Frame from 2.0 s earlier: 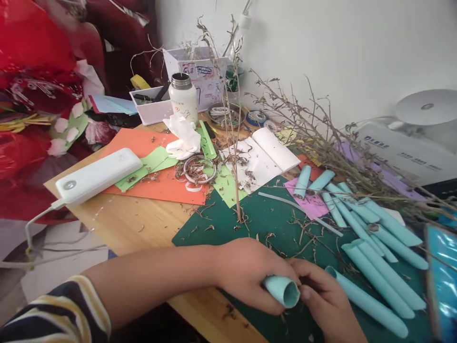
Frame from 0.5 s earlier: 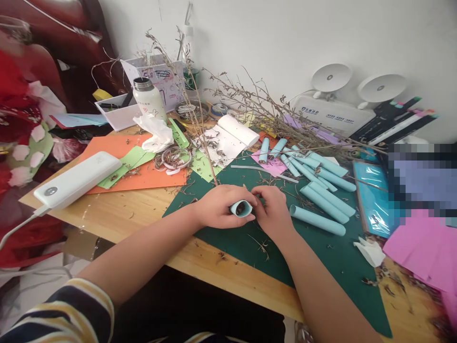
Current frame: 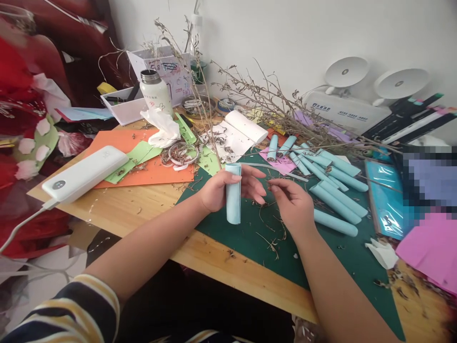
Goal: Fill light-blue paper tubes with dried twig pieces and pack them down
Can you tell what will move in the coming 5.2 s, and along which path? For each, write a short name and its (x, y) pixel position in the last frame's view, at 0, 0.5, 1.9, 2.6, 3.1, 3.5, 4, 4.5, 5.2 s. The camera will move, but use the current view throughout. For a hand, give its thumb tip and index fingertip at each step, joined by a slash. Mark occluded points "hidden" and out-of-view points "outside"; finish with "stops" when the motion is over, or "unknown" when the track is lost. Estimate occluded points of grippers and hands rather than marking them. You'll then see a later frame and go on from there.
light-blue paper tube: (233, 194) (238, 200) (260, 218) (259, 212) (259, 213) (259, 215) (258, 210) stops
left hand: (239, 180)/(263, 178) (248, 190)/(270, 187) (270, 235)/(277, 230) (267, 231)/(274, 223) (265, 229)/(276, 224) (265, 231)/(276, 226) (261, 231)/(265, 224) (256, 228)/(262, 222) (259, 229)/(261, 223)
right hand: (274, 187)/(268, 184) (274, 188)/(274, 190) (274, 217)/(255, 204) (269, 233)/(259, 216) (264, 232)/(258, 213) (262, 240)/(260, 218) (269, 236)/(261, 227) (266, 229)/(263, 222) (292, 233)/(294, 233)

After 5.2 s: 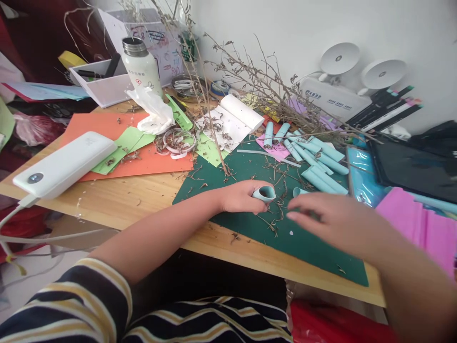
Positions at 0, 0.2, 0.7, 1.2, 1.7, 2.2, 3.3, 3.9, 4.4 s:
light-blue paper tube: (264, 194) (264, 194) (252, 179) (249, 175) (247, 172) (246, 171) (247, 172) stops
left hand: (265, 211)/(266, 206) (269, 213)/(267, 208) (269, 192)/(258, 187) (266, 185)/(257, 182) stops
right hand: (295, 213)/(295, 213) (272, 226)/(274, 229) (308, 174)/(308, 173) (302, 171)/(302, 173) (307, 170)/(309, 171) (340, 168)/(338, 179) (313, 172)/(318, 177) (297, 175)/(297, 161) (265, 187)/(264, 187)

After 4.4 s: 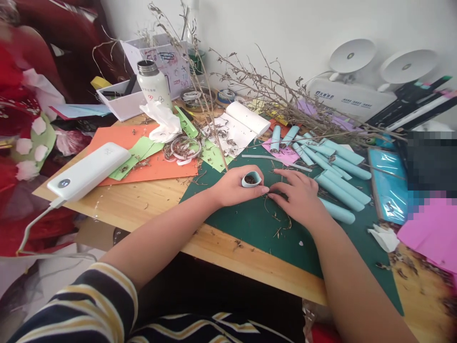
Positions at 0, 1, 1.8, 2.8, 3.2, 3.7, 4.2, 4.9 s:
light-blue paper tube: (251, 180) (252, 184) (274, 223) (276, 231) (276, 231) (264, 224) (269, 222) (267, 221)
thin curved dried twig: (268, 205) (279, 195) hidden hidden hidden hidden hidden hidden
left hand: (268, 190)/(260, 187) (271, 197)/(262, 192) (281, 244)/(280, 233) (288, 252)/(289, 241) (276, 247)/(280, 245) (203, 155)/(207, 148) (201, 157)/(203, 154) (203, 151)/(205, 155)
right hand: (271, 193)/(270, 193) (291, 183)/(288, 188) (291, 248)/(288, 243) (284, 224)/(273, 220) (280, 221)/(272, 235) (294, 238)/(256, 219) (296, 230)/(258, 215) (287, 228)/(257, 214)

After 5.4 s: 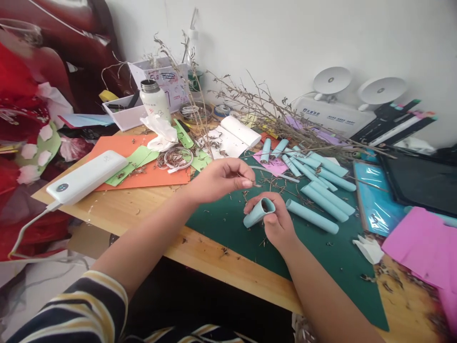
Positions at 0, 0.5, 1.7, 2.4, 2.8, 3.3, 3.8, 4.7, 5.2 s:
pinch of dried twig and leaf bits: (256, 185) (274, 191) hidden (260, 203) (260, 202) (261, 201) hidden hidden hidden
left hand: (253, 183)/(247, 183) (274, 188)/(269, 191) (270, 210)/(259, 205) (262, 208)/(269, 205) (261, 215)/(255, 210) (257, 199)/(258, 201) (257, 225)/(257, 212) (264, 220)/(258, 208) (266, 215)/(261, 204)
right hand: (271, 219)/(256, 204) (273, 209)/(262, 193) (255, 218)/(248, 199) (261, 214)/(246, 203) (263, 213)/(244, 202) (264, 213)/(246, 197) (262, 212)/(245, 194) (262, 210)/(246, 199) (268, 209)/(245, 200)

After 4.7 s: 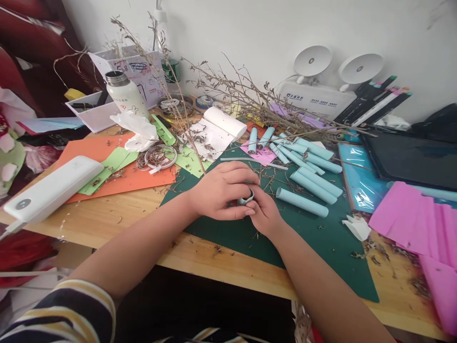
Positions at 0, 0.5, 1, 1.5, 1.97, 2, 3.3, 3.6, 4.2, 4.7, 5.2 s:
light-blue paper tube: (246, 199) (245, 203) (257, 203) (262, 205) (255, 208) (255, 208) (261, 204) (260, 203) (261, 200) (260, 197) (258, 203)
left hand: (252, 214)/(245, 202) (254, 209)/(248, 197) (263, 225)/(249, 209) (266, 222)/(267, 208) (267, 221)/(274, 203) (266, 221)/(274, 203) (262, 220)/(263, 212) (262, 216)/(259, 210) (257, 216)/(260, 206) (258, 211)/(262, 202) (257, 214)/(254, 211)
right hand: (249, 204)/(232, 194) (255, 202)/(232, 195) (282, 204)/(249, 184) (293, 215)/(277, 168) (262, 202)/(262, 170) (261, 201)/(264, 168) (255, 218)/(251, 170) (254, 214)/(249, 172) (258, 207)/(247, 174) (256, 199)/(246, 176) (256, 202)/(246, 178)

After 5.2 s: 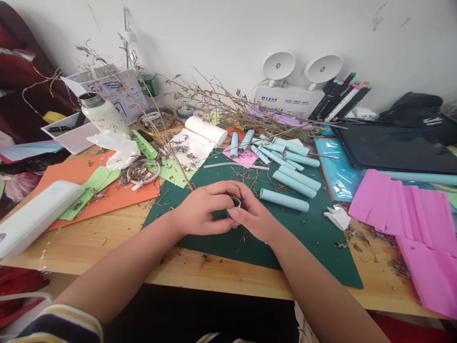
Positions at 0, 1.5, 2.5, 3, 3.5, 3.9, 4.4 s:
left hand: (234, 221)/(231, 219) (237, 220)/(236, 207) (235, 215)/(239, 213) (235, 213)/(238, 210) (235, 216)/(236, 219) (233, 216)/(239, 217) (230, 219)/(232, 217)

